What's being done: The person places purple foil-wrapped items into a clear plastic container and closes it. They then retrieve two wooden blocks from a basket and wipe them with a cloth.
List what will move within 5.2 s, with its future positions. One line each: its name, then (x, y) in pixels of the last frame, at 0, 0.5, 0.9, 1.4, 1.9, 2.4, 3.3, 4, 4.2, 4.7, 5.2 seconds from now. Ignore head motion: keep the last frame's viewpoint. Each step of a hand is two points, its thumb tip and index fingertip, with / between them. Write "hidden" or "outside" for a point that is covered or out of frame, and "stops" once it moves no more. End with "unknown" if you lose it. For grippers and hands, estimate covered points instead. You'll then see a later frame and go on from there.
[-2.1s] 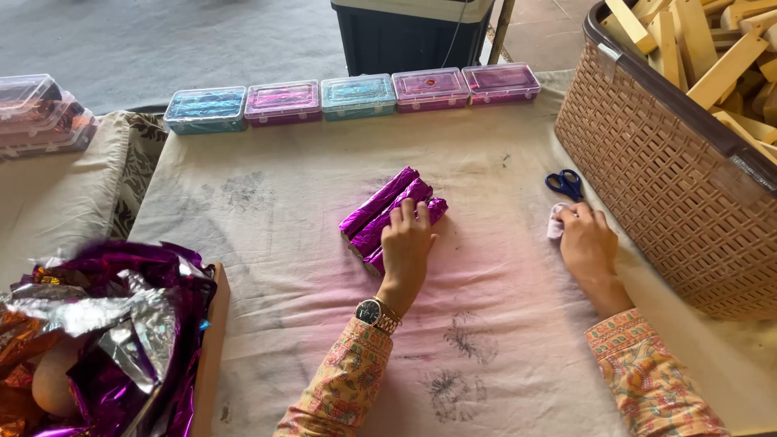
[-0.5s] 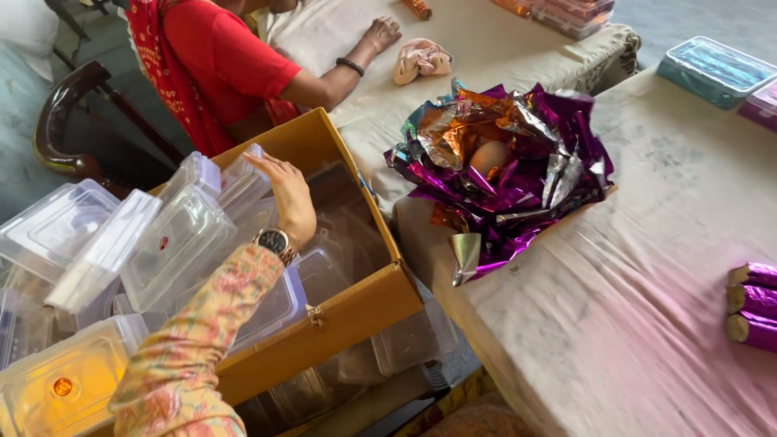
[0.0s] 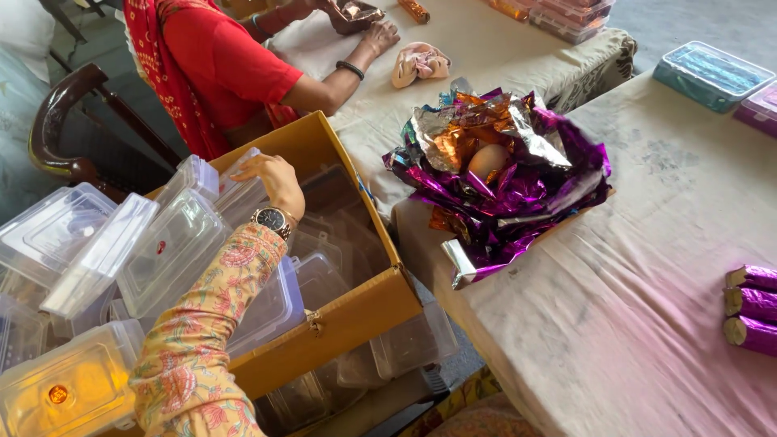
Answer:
clear plastic container with hinged lid: (240, 182) (427, 44) outside outside outside outside outside outside outside outside outside
left hand: (266, 180)/(253, 163) (406, 100)/(388, 57) outside outside outside outside outside outside outside outside outside

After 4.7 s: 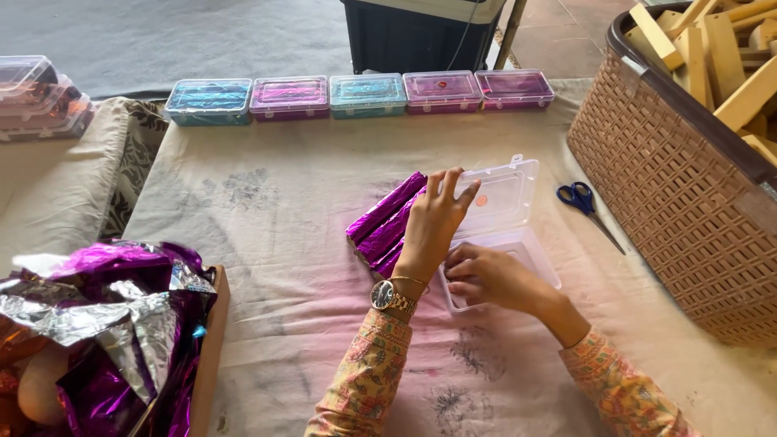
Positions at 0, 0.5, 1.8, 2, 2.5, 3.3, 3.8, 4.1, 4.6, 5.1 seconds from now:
pale pink cloth: (459, 282) (462, 275) (503, 258) (507, 257) hidden hidden (493, 266) (491, 255) (488, 239) (511, 276)
left hand: (447, 207)/(475, 178) (450, 207)/(478, 178) (450, 221)/(484, 188) (485, 299)/(476, 225) (471, 315)/(479, 217) (475, 316)/(479, 218) (478, 315)/(473, 213) stops
right hand: (460, 283)/(452, 277) (461, 274)/(451, 268) (512, 259)/(507, 256) (513, 254)/(510, 254) (476, 299)/(468, 293) (473, 275)/(473, 267) (502, 290)/(498, 284) (464, 285)/(464, 277) (490, 264)/(487, 257) (519, 277)/(513, 276)

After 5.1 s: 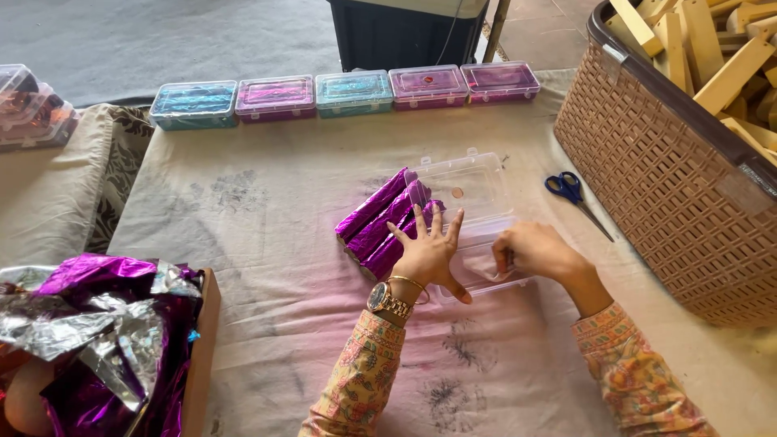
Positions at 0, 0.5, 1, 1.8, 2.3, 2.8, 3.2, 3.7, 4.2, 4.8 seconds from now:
clear plastic container with hinged lid: (471, 228) (473, 228) (473, 228) (470, 226) (470, 226) (470, 226) (475, 227) (479, 260) (484, 245) (484, 245)
pale pink cloth: (498, 269) (488, 237) (486, 278) (597, 223) stops
purple foil-wrapped roll: (373, 203) (373, 203) (373, 203) (373, 203) (381, 201) (378, 199) (360, 171) (517, 195) (509, 229) (494, 229)
left hand: (467, 308)/(457, 209) (468, 308)/(460, 210) (466, 309)/(458, 210) (456, 271)/(446, 200) (373, 220)/(361, 197) (372, 220)/(352, 190) (359, 196)/(323, 172) (468, 218)/(446, 188) (478, 241)/(462, 218) (466, 235)/(451, 216)
right hand: (506, 270)/(500, 270) (486, 252)/(480, 244) (494, 284)/(486, 283) (507, 304)/(472, 220) (505, 304)/(476, 219) (505, 304)/(476, 219) (486, 303)/(475, 221) (472, 264)/(480, 217) (532, 248)/(529, 211) (518, 255)/(527, 184)

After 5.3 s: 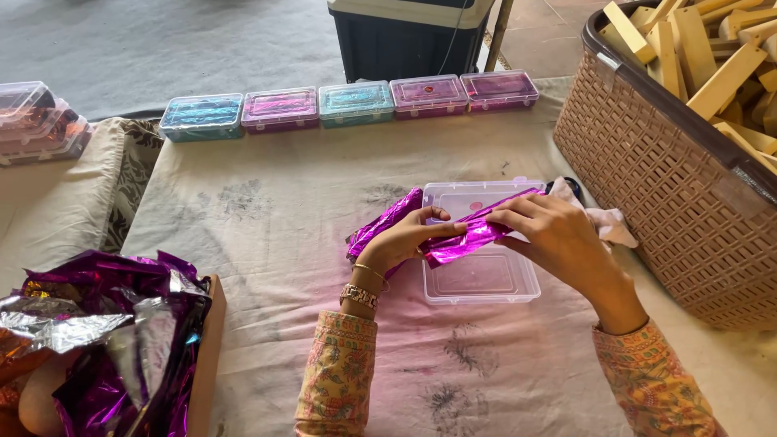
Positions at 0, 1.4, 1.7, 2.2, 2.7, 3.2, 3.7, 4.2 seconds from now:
purple foil-wrapped roll: (481, 229) (485, 274) (485, 271) (479, 280) (476, 288) stops
left hand: (458, 226)/(452, 222) (467, 271)/(466, 259) (468, 269)/(466, 256) (479, 276)/(467, 261) (473, 297)/(477, 268) (456, 289)/(464, 272) (452, 297)/(466, 276) (453, 296)/(465, 275)
right hand: (495, 241)/(489, 216) (496, 264)/(490, 256) (501, 271)/(498, 259) (498, 281)/(496, 265) (503, 304)/(500, 286) (506, 300)/(500, 296) (525, 290)/(509, 281) (529, 288)/(517, 276)

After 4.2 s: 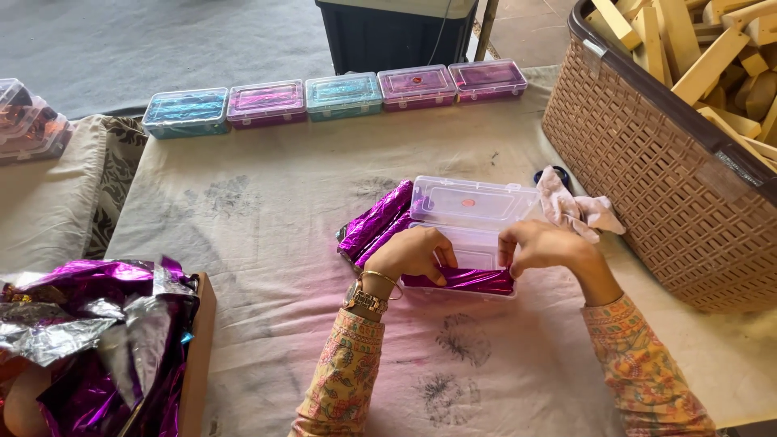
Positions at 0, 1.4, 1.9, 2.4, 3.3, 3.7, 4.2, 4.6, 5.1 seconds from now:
purple foil-wrapped roll: (374, 218) (374, 218) (383, 211) (383, 213) (379, 220) (377, 187) (480, 232) (480, 241) (477, 250)
left hand: (441, 286)/(452, 264) (448, 282)/(448, 266) (372, 209)/(370, 201) (377, 224)/(365, 209) (370, 218)/(360, 217) (358, 189)/(354, 188) (469, 227)/(465, 222) (473, 243)/(467, 237) (469, 257)/(461, 252)
right hand: (515, 275)/(504, 263) (490, 284)/(476, 264) (471, 286)/(457, 242) (462, 270)/(457, 241) (466, 266)/(461, 241) (483, 250)/(476, 222) (521, 227)/(516, 198) (511, 244)/(507, 226) (508, 256)/(509, 244)

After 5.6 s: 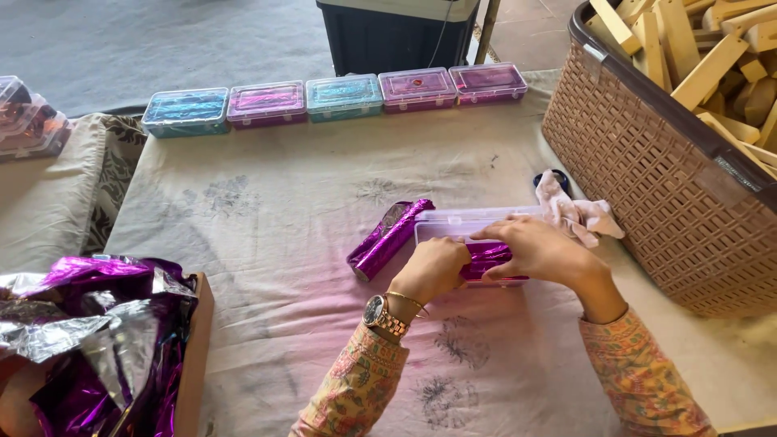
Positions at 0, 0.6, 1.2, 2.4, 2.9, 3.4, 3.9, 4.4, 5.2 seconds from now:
clear plastic container with hinged lid: (475, 244) (475, 244) (463, 251) (471, 235) (475, 227) stops
purple foil-wrapped roll: (481, 254) (464, 255) (459, 258) (477, 253) stops
purple foil-wrapped roll: (390, 240) (395, 238) (401, 230) (491, 221) (483, 228) (482, 233) (471, 232) stops
left hand: (465, 284)/(459, 269) (388, 233)/(369, 227) (395, 242)/(388, 235) (472, 228)/(479, 208) (464, 232)/(478, 218) (468, 236)/(471, 217) (426, 235)/(428, 224) (426, 242)/(427, 234) (425, 220)/(398, 172)
right hand: (490, 276)/(479, 241) (494, 288)/(476, 256) (492, 305)/(466, 274) (510, 230)/(502, 200) (504, 234)/(494, 215) (508, 237)/(494, 219) (508, 236)/(495, 220) (505, 239)/(496, 225) (541, 221)/(546, 184)

